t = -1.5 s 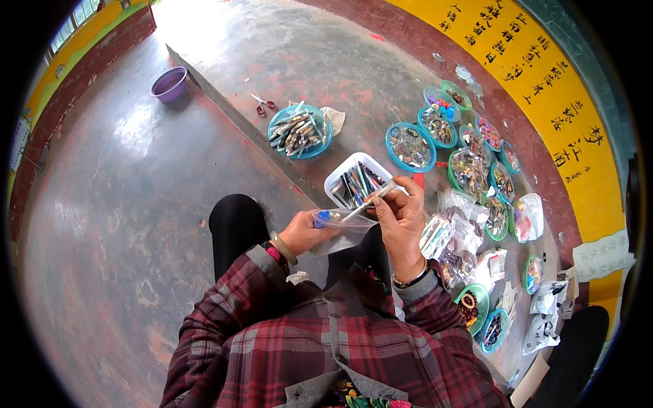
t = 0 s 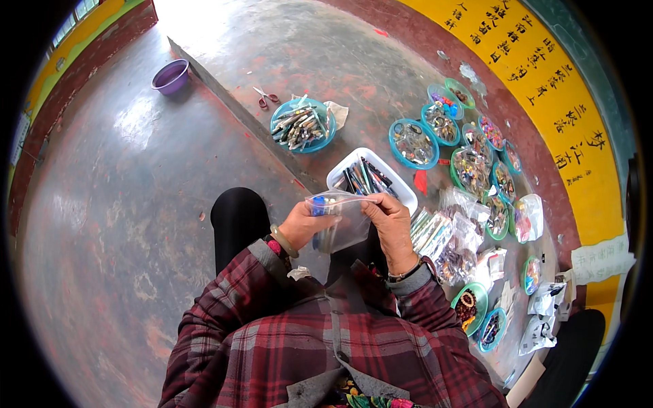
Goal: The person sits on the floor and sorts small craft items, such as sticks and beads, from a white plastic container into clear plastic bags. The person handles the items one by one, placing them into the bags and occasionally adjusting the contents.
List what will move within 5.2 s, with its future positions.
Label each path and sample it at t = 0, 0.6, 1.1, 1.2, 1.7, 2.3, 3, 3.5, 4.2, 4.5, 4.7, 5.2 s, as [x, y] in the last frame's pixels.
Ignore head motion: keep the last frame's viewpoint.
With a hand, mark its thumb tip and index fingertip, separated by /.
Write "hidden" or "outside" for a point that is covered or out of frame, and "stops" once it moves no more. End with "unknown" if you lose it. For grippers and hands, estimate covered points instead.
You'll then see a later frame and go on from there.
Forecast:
clear zip bag of pens: [338, 221] [320, 206] [298, 196] [295, 198] [293, 204] [304, 209] [340, 231] [343, 231] [340, 232] [335, 232] [334, 231] [338, 226]
blue pen: hidden hidden hidden hidden hidden [381, 209] [390, 207] [384, 208] [343, 224] [332, 233] hidden hidden
left hand: [336, 219]/[344, 206] [315, 201]/[320, 189] [289, 194]/[290, 183] [286, 196]/[287, 185] [285, 202]/[287, 192] [298, 205]/[302, 199] [334, 229]/[340, 219] [336, 231]/[341, 217] [338, 232]/[346, 220] [337, 229]/[344, 215] stops
right hand: [363, 206]/[362, 202] [349, 236]/[346, 233] [394, 213]/[390, 214] [393, 215]/[391, 215] [372, 225]/[373, 224] [382, 215]/[385, 215] [426, 204]/[424, 192] [407, 200]/[407, 188] [362, 211]/[365, 201] [354, 216]/[356, 205] [350, 217]/[353, 205] [361, 212]/[360, 210]

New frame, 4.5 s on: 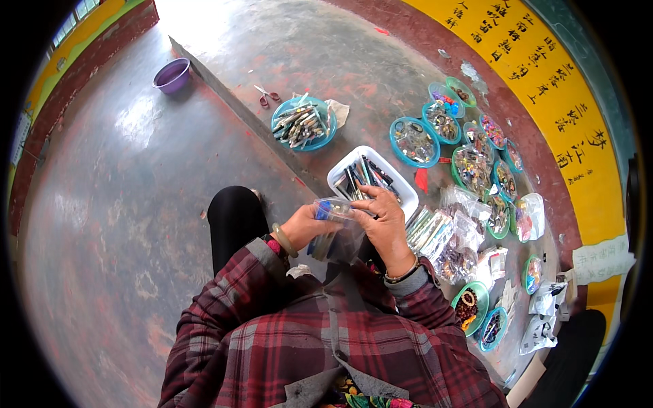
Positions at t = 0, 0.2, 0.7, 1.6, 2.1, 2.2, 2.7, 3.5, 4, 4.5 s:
clear zip bag of pens: [336, 230] [334, 229] [338, 224] [304, 207] [293, 201] [294, 203] [302, 205] [338, 224] [342, 230] [344, 236]
cream pen: hidden hidden hidden hidden hidden [362, 203] [371, 205] [411, 203] [403, 210] [396, 214]
left hand: [337, 226]/[345, 212] [337, 225]/[343, 213] [336, 226]/[343, 208] [298, 211]/[304, 199] [287, 206]/[291, 196] [288, 206]/[292, 198] [299, 208]/[302, 197] [334, 225]/[342, 216] [338, 232]/[344, 219] [338, 238]/[342, 228]
right hand: [354, 213]/[356, 203] [351, 215]/[353, 202] [361, 210]/[360, 207] [401, 193]/[396, 192] [366, 219]/[368, 218] [362, 218]/[365, 218] [380, 213]/[381, 215] [444, 207]/[447, 201] [439, 209]/[443, 200] [425, 205]/[427, 193]

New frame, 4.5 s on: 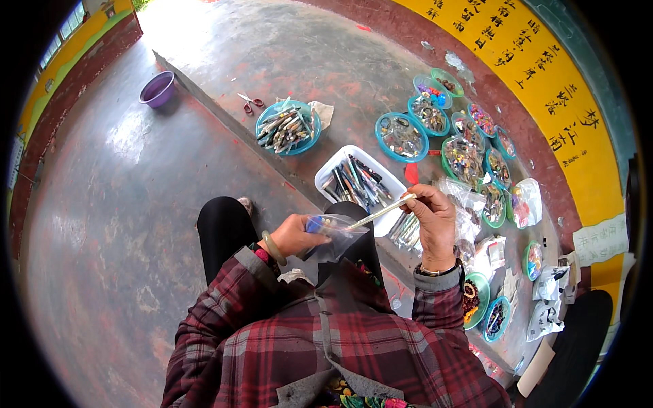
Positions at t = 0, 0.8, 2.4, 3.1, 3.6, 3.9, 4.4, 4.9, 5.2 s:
clear zip bag of pens: [333, 238] [324, 230] [314, 218] [299, 211] [299, 207] [287, 205] [281, 207] [289, 209] [287, 209]
cream pen: [381, 213] [331, 231] [319, 224] [306, 214] [303, 215] [289, 211] [283, 218] hidden hidden
left hand: [326, 240]/[330, 231] [325, 229]/[331, 215] [311, 215]/[318, 194] [288, 207]/[302, 187] [292, 210]/[295, 193] [277, 206]/[278, 192] [273, 208]/[273, 199] [279, 210]/[281, 202] [281, 211]/[284, 203]
right hand: [410, 202]/[411, 189] [343, 213]/[342, 206] [335, 210]/[339, 202] [341, 229]/[341, 223] [341, 228]/[336, 226] [375, 206]/[368, 206] [364, 211]/[368, 209] [362, 205]/[364, 203] [364, 204]/[365, 203]

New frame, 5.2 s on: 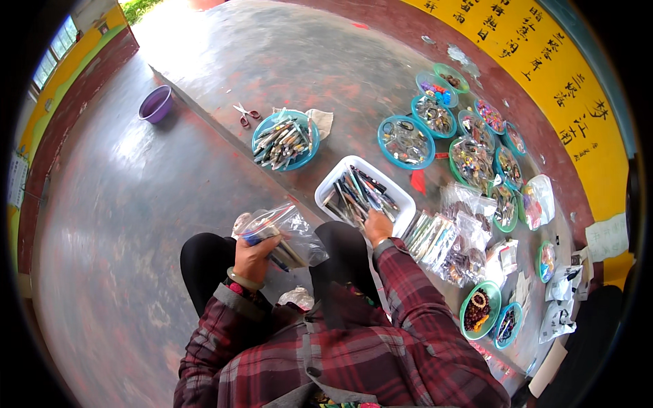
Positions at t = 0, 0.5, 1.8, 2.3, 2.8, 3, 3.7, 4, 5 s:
clear zip bag of pens: [282, 237] [300, 243] [323, 257] [317, 258] [315, 251] [315, 251] [295, 250] [285, 252] [273, 244]
gray pen with brown end: [365, 209] [402, 199] [340, 250] [324, 259] hidden hidden hidden hidden hidden
left hand: [276, 239]/[278, 230] [299, 245]/[300, 228] [323, 261]/[331, 241] [321, 257]/[327, 239] [314, 249]/[319, 229] [314, 250]/[317, 227] [295, 260]/[301, 230] [279, 256]/[282, 235] [268, 248]/[272, 238]
right hand: [369, 216]/[370, 215] [426, 211]/[424, 209] [356, 230]/[355, 221] [331, 242]/[332, 234] [336, 236]/[336, 221] [330, 241]/[329, 233] [312, 245]/[311, 240] [329, 233]/[327, 228] [372, 226]/[373, 227]

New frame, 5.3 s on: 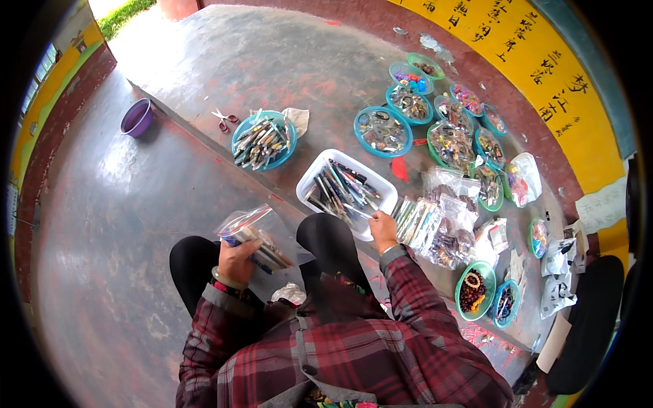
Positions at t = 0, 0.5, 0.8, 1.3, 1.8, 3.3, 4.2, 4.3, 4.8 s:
clear zip bag of pens: [257, 240] [288, 241] [301, 246] [308, 247] [306, 246] [291, 246] [252, 240] [250, 241] [255, 242]
pale blue-white pen: [360, 212] [393, 203] [360, 213] [331, 217] [318, 228] hidden hidden hidden hidden
left hand: [256, 243]/[258, 233] [285, 243]/[289, 229] [299, 250]/[301, 235] [305, 254]/[309, 238] [303, 248]/[306, 232] [284, 253]/[289, 225] [237, 246]/[239, 224] [234, 248]/[236, 227] [244, 248]/[243, 226]
right hand: [370, 218]/[372, 215] [423, 202]/[422, 194] [392, 207]/[394, 187] [344, 205]/[340, 187] [325, 217]/[320, 205] [308, 223]/[306, 222] [346, 207]/[347, 202] [336, 208]/[336, 200] [318, 188]/[316, 193]

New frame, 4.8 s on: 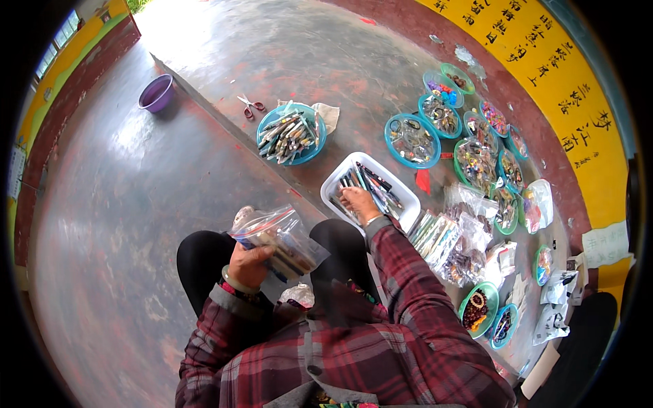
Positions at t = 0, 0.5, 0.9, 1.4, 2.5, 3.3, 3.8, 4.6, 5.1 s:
clear zip bag of pens: [281, 244] [302, 244] [324, 251] [324, 251] [335, 253] [335, 250] [329, 249] stops
pink and white pen: [347, 196] [398, 211] [419, 239] [415, 242] [366, 224] [363, 236] [351, 244] hidden hidden
left hand: [268, 249]/[269, 225] [290, 249]/[297, 230] [321, 253]/[328, 230] [319, 254]/[329, 231] [331, 260]/[339, 239] [330, 254]/[338, 233] [326, 250]/[337, 228] [318, 245]/[326, 223] [317, 252]/[326, 223]
right hand: [343, 190]/[339, 194] [401, 226]/[399, 222] [410, 252]/[411, 243] [413, 248]/[409, 231] [374, 216]/[377, 196] [371, 216]/[372, 211] [359, 227]/[359, 220] [359, 226]/[357, 207] [352, 233]/[350, 228]

